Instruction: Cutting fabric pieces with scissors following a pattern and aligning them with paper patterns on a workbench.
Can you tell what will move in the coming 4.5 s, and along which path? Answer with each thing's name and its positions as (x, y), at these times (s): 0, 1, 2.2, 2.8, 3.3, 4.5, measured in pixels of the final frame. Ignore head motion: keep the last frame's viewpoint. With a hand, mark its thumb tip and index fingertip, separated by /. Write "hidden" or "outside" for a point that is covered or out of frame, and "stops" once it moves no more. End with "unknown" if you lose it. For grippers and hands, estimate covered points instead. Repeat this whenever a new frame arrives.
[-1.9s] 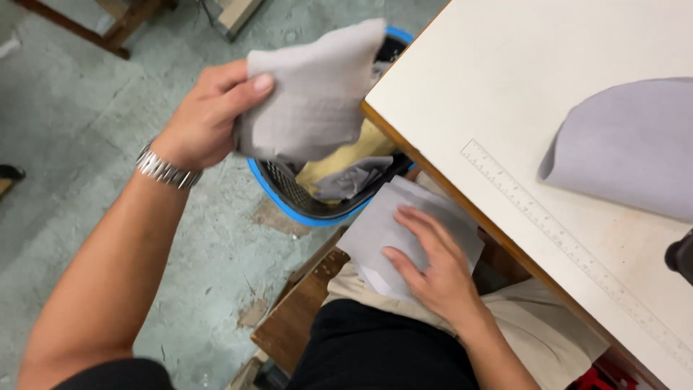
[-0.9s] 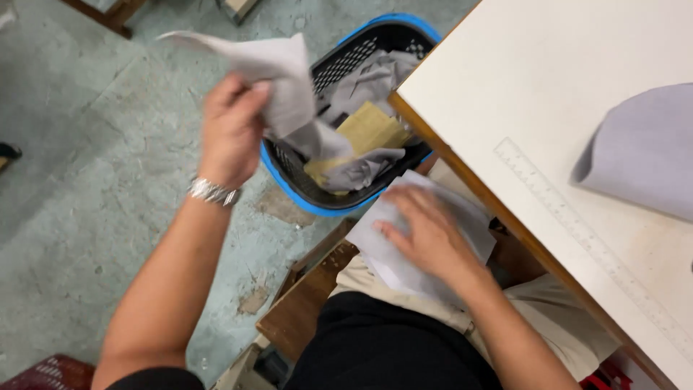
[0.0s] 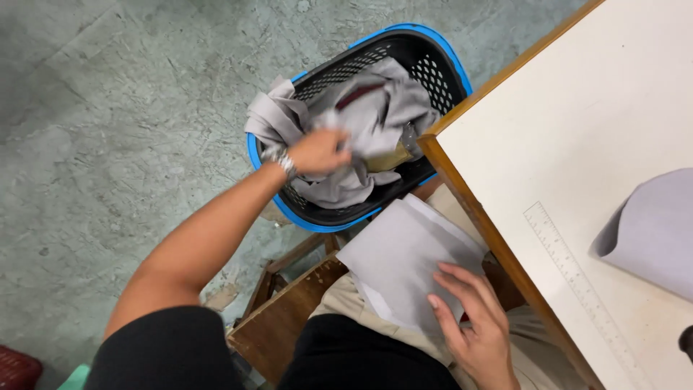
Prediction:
loose grey fabric piece: hidden hidden (378, 295) (397, 154) (366, 121) hidden
left hand: (349, 152)/(340, 152) (440, 109)/(442, 108) (318, 40)/(331, 61) (418, 76)/(423, 80) (333, 188)/(326, 154) (348, 114)/(343, 112)
right hand: (432, 297)/(434, 276) (386, 295)/(389, 272) (501, 222)/(491, 228) (387, 254)/(389, 249) (371, 191)/(377, 179) (342, 205)/(348, 187)

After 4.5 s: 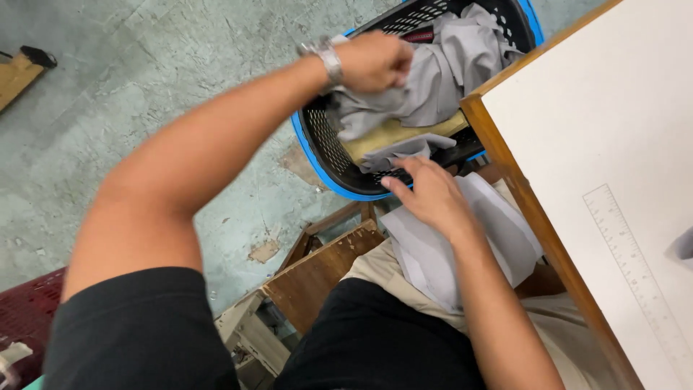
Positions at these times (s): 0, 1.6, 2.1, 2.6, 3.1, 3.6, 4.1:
grey fabric bodice panel: (417, 85) hidden hidden hidden outside outside outside
folded curved lavender-grey piece: (683, 245) outside hidden hidden hidden hidden hidden
right hand: (387, 180)/(394, 161) outside outside unknown

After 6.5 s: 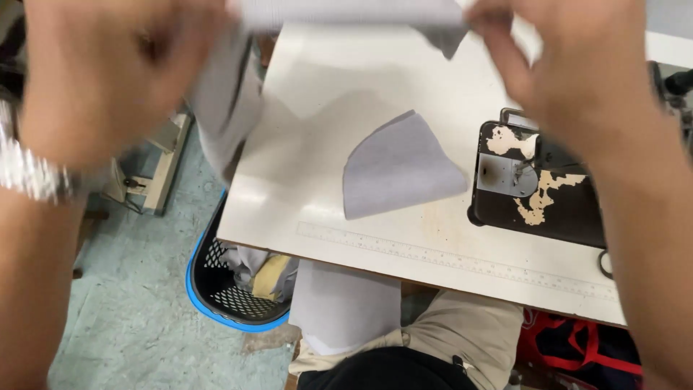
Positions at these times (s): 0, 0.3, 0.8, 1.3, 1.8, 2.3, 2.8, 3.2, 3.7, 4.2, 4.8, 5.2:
grey fabric bodice panel: (281, 22) (331, 164) (340, 165) (349, 177) (356, 158) (341, 166) (339, 159) (345, 162) (352, 109) (326, 138) (318, 120) (319, 128)
folded curved lavender-grey piece: (398, 168) (398, 168) (398, 168) (398, 168) (398, 168) (398, 168) (398, 168) (398, 168) (425, 154) (421, 157) (398, 160) (394, 157)
left hand: (240, 46)/(196, 75) (318, 242)/(323, 226) (336, 188)/(319, 142) (385, 127)/(383, 121) (342, 164)/(340, 122) (344, 198)/(334, 144) (409, 220)/(404, 175) (408, 209)/(405, 205) (334, 125)/(326, 131) (343, 154)/(342, 160) (314, 130)/(310, 130) (306, 128)/(296, 123)
right hand: (473, 45)/(473, 52) (429, 196)/(423, 194) (432, 218)/(424, 203) (434, 220)/(429, 205) (435, 223)/(432, 204) (433, 227)/(432, 207) (433, 226)/(431, 204) (452, 208)/(456, 200) (440, 220)/(440, 202) (460, 188)/(475, 163) (446, 187)/(449, 169) (443, 180)/(442, 165)

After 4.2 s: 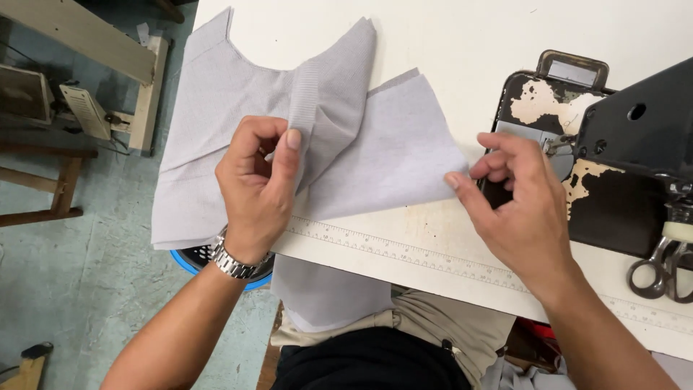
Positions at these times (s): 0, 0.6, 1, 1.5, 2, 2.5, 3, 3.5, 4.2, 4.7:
grey fabric bodice panel: (265, 108) (232, 93) (240, 101) (232, 118) (239, 133) (267, 144) (287, 153) (295, 155) (302, 156) (301, 155)
folded curved lavender-grey piece: (392, 149) (371, 151) (364, 150) (376, 149) (377, 147) (417, 130) (411, 119) (433, 145) (430, 142) (441, 177)
left hand: (291, 133)/(292, 138) (221, 111)/(223, 107) (214, 104)/(206, 93) (318, 166)/(320, 139) (348, 195)/(327, 146) (355, 208)/(390, 191) (377, 219)/(372, 197) (384, 211)/(390, 200) (383, 208)/(393, 199) (372, 223)/(377, 210)
right hand: (456, 175)/(482, 142) (439, 172)/(446, 146) (433, 165)/(434, 144) (433, 167)/(431, 150) (391, 212)/(395, 181) (375, 264)/(392, 212) (390, 252)/(407, 219) (402, 243)/(410, 218) (404, 238)/(409, 215) (402, 241)/(414, 205)

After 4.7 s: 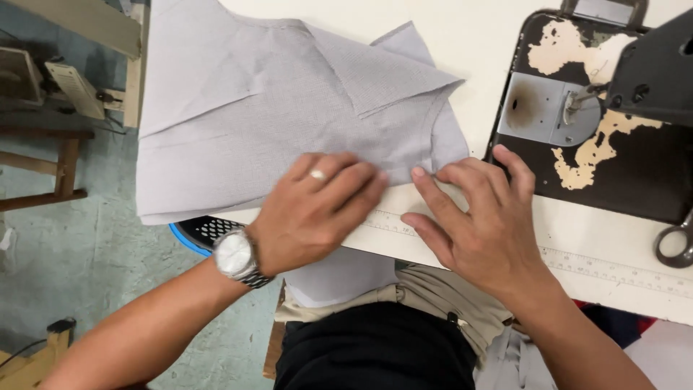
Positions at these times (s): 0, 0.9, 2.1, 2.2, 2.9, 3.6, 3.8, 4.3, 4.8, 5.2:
grey fabric bodice panel: (287, 119) (270, 126) (279, 119) (281, 119) (279, 103) (301, 117) (300, 120) (301, 116) (284, 98) (283, 102)
folded curved lavender-grey piece: (446, 139) (440, 131) stops
left hand: (369, 193)/(374, 178) (261, 216)/(262, 202) (255, 171)/(228, 97) (273, 171)/(250, 93) (342, 162)/(348, 84) (326, 34)/(327, 10) (341, 31)/(333, 20) (360, 31)/outside (398, 135)/(415, 69) (381, 182)/(378, 179)
right hand: (403, 212)/(416, 171) (397, 229)/(413, 175) (392, 242)/(399, 177) (391, 242)/(398, 177) (392, 237)/(409, 172) (391, 238)/(410, 172) (391, 236)/(410, 172) (391, 234)/(412, 172) (390, 238)/(412, 170) (398, 225)/(424, 177)

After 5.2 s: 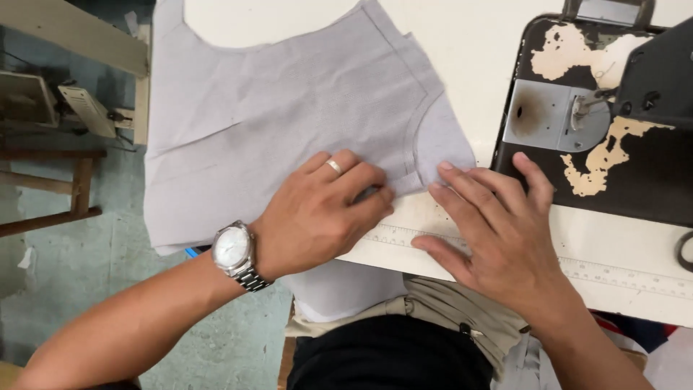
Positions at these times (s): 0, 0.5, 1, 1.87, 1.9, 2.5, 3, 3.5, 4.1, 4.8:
grey fabric bodice panel: (287, 121) (284, 123) (282, 134) (295, 124) (297, 125) (286, 117) (269, 131) (269, 129) (276, 122) (270, 123)
folded curved lavender-grey piece: (444, 141) (443, 140) (438, 139) (445, 145) (446, 146) (442, 141) (432, 142) (433, 141) (440, 142) (429, 157)
left hand: (387, 197)/(384, 194) (380, 197)/(380, 199) (186, 68)/(168, 49) (183, 21)/(179, 24) (180, 25)/(178, 36) (337, 211)/(336, 143) (256, 219)/(272, 221) (294, 218)/(310, 210) (369, 195)/(378, 119) (381, 194)/(383, 105)
right hand: (406, 239)/(431, 190) (407, 238)/(423, 191) (401, 252)/(411, 189) (401, 251)/(412, 190) (401, 251)/(412, 190) (400, 249)/(410, 187) (397, 252)/(406, 187) (399, 253)/(405, 187) (396, 263)/(404, 187) (411, 176)/(419, 117)

